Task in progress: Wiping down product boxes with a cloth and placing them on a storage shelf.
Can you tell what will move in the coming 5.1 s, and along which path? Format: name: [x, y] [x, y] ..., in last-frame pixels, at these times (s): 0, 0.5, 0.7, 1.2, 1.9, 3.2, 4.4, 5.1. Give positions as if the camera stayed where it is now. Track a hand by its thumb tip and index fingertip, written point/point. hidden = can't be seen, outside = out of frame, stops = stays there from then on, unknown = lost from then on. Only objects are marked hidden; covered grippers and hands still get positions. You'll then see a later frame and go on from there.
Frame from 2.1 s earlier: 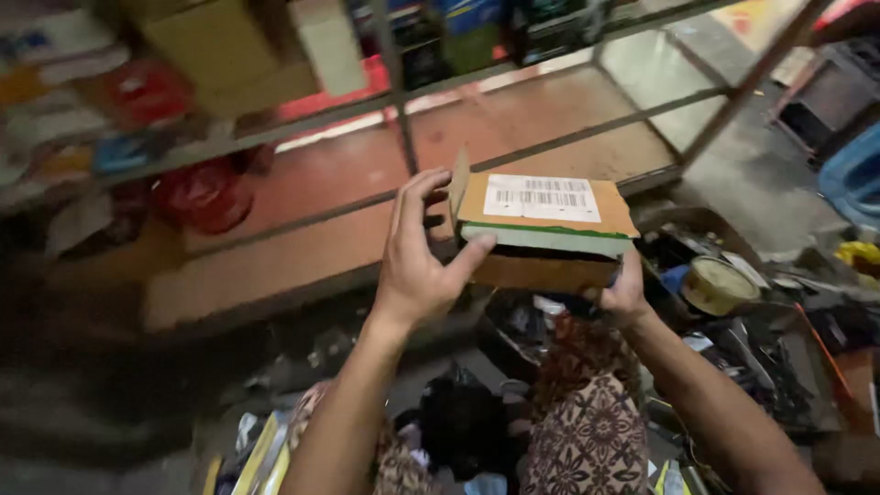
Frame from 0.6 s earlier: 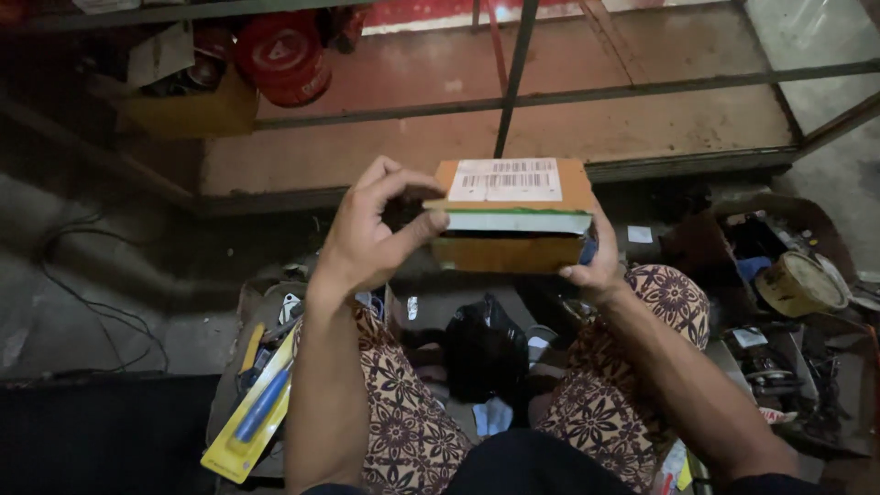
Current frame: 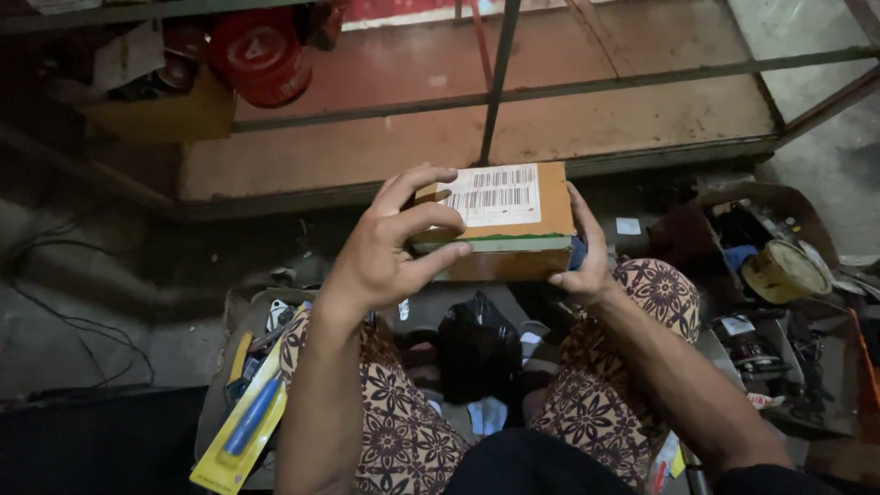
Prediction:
orange-brown cardboard box with barcode label: [495, 220] [499, 219] [498, 218] [506, 207] [479, 168] [428, 194] [469, 234] [441, 216]
blue cloth: [577, 253] [572, 253] [571, 251] [582, 243] [539, 241] [435, 264] [503, 181] [479, 209]
left hand: [465, 255]/[456, 228] [484, 249]/[489, 222] [481, 251]/[485, 229] [511, 287]/[508, 216] [422, 215]/[451, 171] [352, 207]/[421, 181] [418, 207]/[465, 203] [400, 204]/[409, 191]
right hand: [554, 276]/[564, 184] [551, 277]/[558, 184] [549, 279]/[559, 185] [559, 261]/[580, 177] [535, 248]/[549, 164] [435, 307]/[408, 257] [499, 174]/[505, 158] [469, 211]/[476, 186]

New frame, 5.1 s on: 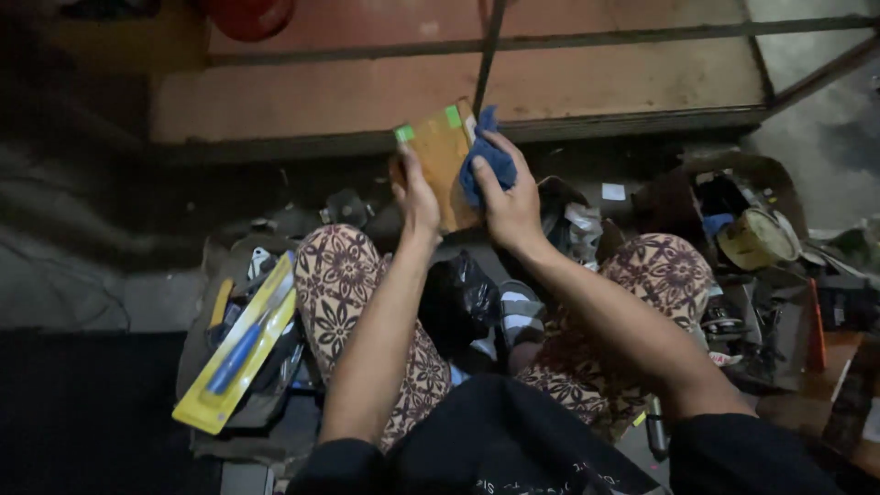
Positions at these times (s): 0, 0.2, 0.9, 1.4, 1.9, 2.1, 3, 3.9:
orange-brown cardboard box with barcode label: [444, 168] [455, 177] [456, 176] [449, 180] [472, 175] [473, 183] [438, 175] [469, 172]
blue cloth: [488, 161] [487, 153] [478, 168] [499, 138] [551, 102] [548, 110] [482, 189] [515, 145]
left hand: [403, 150]/[412, 138] [425, 156]/[440, 151] [408, 151]/[446, 138] [396, 150]/[438, 143] [392, 147]/[453, 128] [402, 149]/[465, 131] [378, 162]/[423, 138] [435, 163]/[442, 158]
right hand: [478, 161]/[487, 136] [474, 151]/[483, 118] [466, 189]/[466, 154] [483, 153]/[487, 116] [537, 92]/[549, 73] [562, 95]/[576, 62] [469, 224]/[462, 183] [516, 138]/[509, 107]

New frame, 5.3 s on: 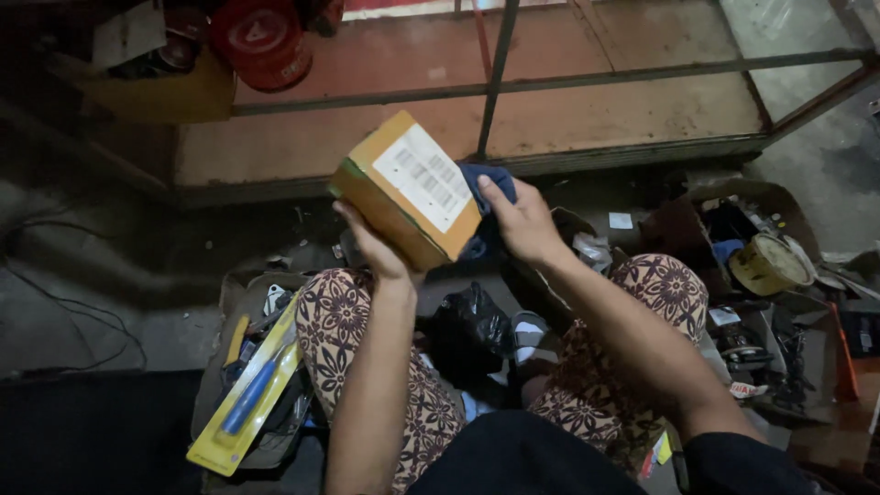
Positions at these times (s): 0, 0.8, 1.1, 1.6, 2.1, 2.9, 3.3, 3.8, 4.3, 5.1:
orange-brown cardboard box with barcode label: [407, 190] [399, 196] [406, 191] [415, 193] [414, 182] [417, 199] [398, 183] [444, 199] [451, 203] [464, 234]
blue cloth: [487, 197] [514, 178] [456, 216] [503, 194] [496, 205] [496, 187] [466, 198] [523, 162] [503, 200] [515, 157]
left hand: [334, 211]/[376, 169] [337, 220]/[375, 175] [356, 228]/[402, 180] [361, 227]/[401, 183] [378, 207]/[412, 180] [397, 214]/[417, 185] [387, 204]/[422, 177] [422, 212]/[448, 184] [414, 213]/[460, 189] [421, 231]/[449, 208]
right hand: [486, 180]/[473, 174] [496, 206]/[502, 176] [450, 289]/[451, 220] [474, 229]/[496, 154] [479, 243]/[487, 186] [497, 199]/[510, 163] [441, 246]/[453, 205] [529, 155]/[532, 130] [509, 258]/[494, 238] [505, 190]/[499, 175]

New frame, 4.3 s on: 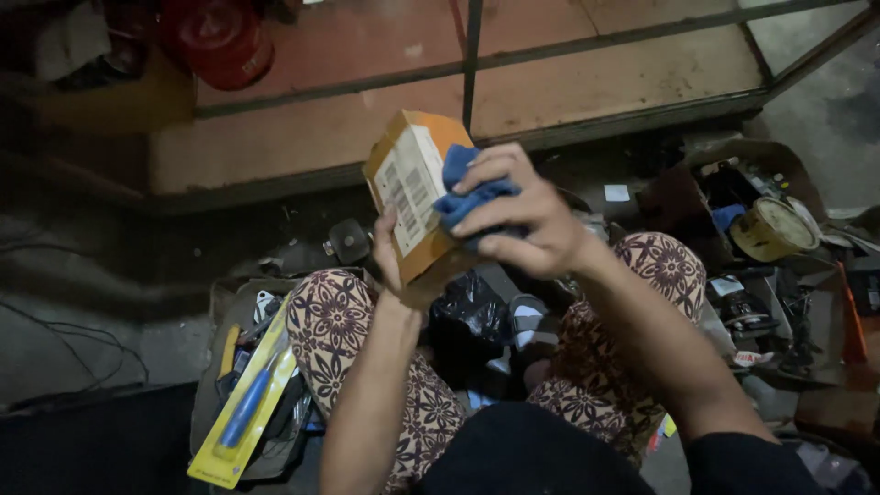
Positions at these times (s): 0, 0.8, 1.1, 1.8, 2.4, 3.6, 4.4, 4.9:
orange-brown cardboard box with barcode label: [425, 197] [443, 226] [406, 209] [454, 238] [414, 206] [396, 199] [446, 238] [453, 243]
blue cloth: [470, 193] [481, 144] [451, 192] [499, 134] [465, 185] [462, 186] [481, 147] [489, 137]
left hand: [387, 212]/[433, 180] [397, 229]/[426, 201] [369, 221]/[406, 192] [425, 238]/[446, 216] [386, 211]/[407, 181] [357, 220]/[390, 187] [397, 247]/[425, 216] [423, 257]/[430, 230]
right hand: [483, 252]/[465, 234] [475, 180]/[466, 165] [464, 241]/[447, 231] [494, 163]/[486, 142] [460, 213]/[445, 193] [446, 225]/[447, 217] [479, 193]/[470, 178] [487, 171]/[484, 150]

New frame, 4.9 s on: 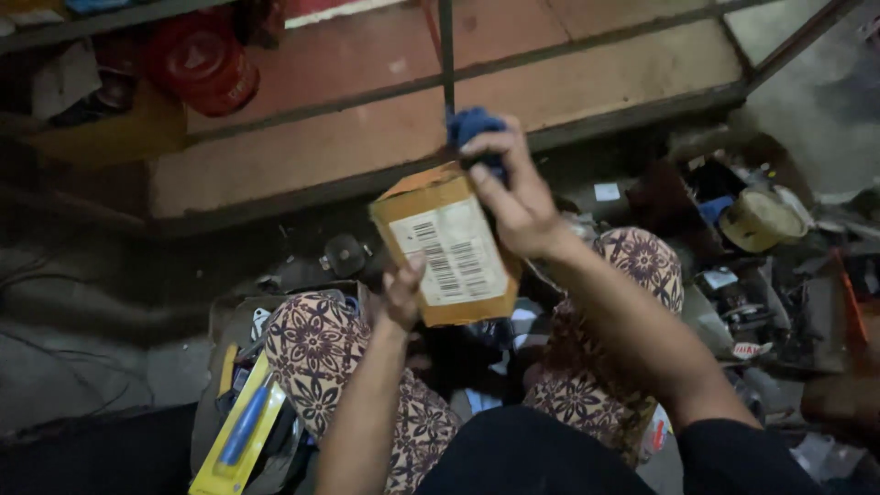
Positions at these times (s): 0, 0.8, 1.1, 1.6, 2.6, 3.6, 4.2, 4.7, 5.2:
orange-brown cardboard box with barcode label: [447, 245] [438, 237] [430, 244] [447, 240] [409, 221] [437, 234] [434, 222] [431, 217] [424, 203]
blue cloth: [476, 139] [460, 166] [429, 199] [455, 172] [438, 184] [437, 169] [476, 193] [470, 176] [486, 243]
left hand: [417, 260]/[423, 233] [450, 288]/[396, 189] [449, 285]/[399, 196] [449, 295]/[403, 203] [431, 263]/[361, 199] [442, 281]/[404, 200] [430, 276]/[386, 199] [442, 255]/[372, 190] [430, 271]/[359, 197]
right hand: [475, 173]/[471, 152] [469, 212]/[451, 194] [454, 241]/[428, 206] [460, 181]/[439, 157] [444, 212]/[437, 191] [439, 182]/[432, 167] [464, 152]/[453, 151] [454, 209]/[448, 148] [492, 141]/[452, 139]

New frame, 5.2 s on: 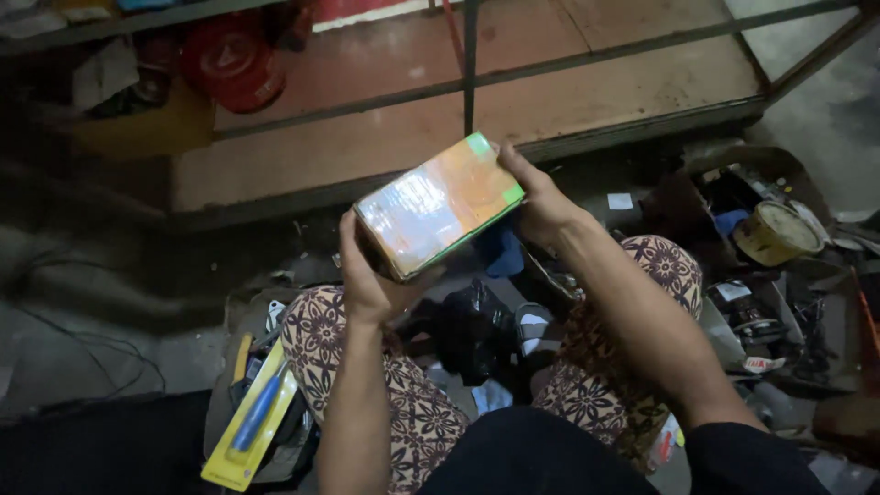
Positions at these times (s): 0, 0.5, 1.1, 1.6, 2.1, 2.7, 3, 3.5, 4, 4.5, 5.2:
orange-brown cardboard box with barcode label: [437, 208] [437, 215] [437, 217] [436, 225] [431, 217] [429, 212] [420, 209] [416, 213] [463, 239] [438, 228] [433, 223]
blue cloth: [498, 247] [469, 162] [435, 207] [435, 218] [439, 208] [437, 208] [462, 176] [446, 203] [485, 167] [438, 204] [435, 196]
left hand: [443, 272]/[375, 200] [444, 250]/[389, 198] [448, 254]/[393, 205] [441, 263]/[401, 210] [441, 251]/[388, 204] [443, 248]/[386, 200] [443, 246]/[373, 202] [441, 251]/[375, 201] [470, 277]/[425, 211] [450, 259]/[409, 201] [452, 260]/[401, 203]
right hand: [505, 148]/[466, 146] [463, 202]/[457, 171] [431, 248]/[409, 203] [443, 237]/[416, 195] [435, 256]/[413, 219] [439, 249]/[416, 213] [462, 185]/[452, 157] [449, 218]/[431, 185] [487, 150]/[475, 139] [448, 205]/[433, 178] [439, 226]/[430, 179]

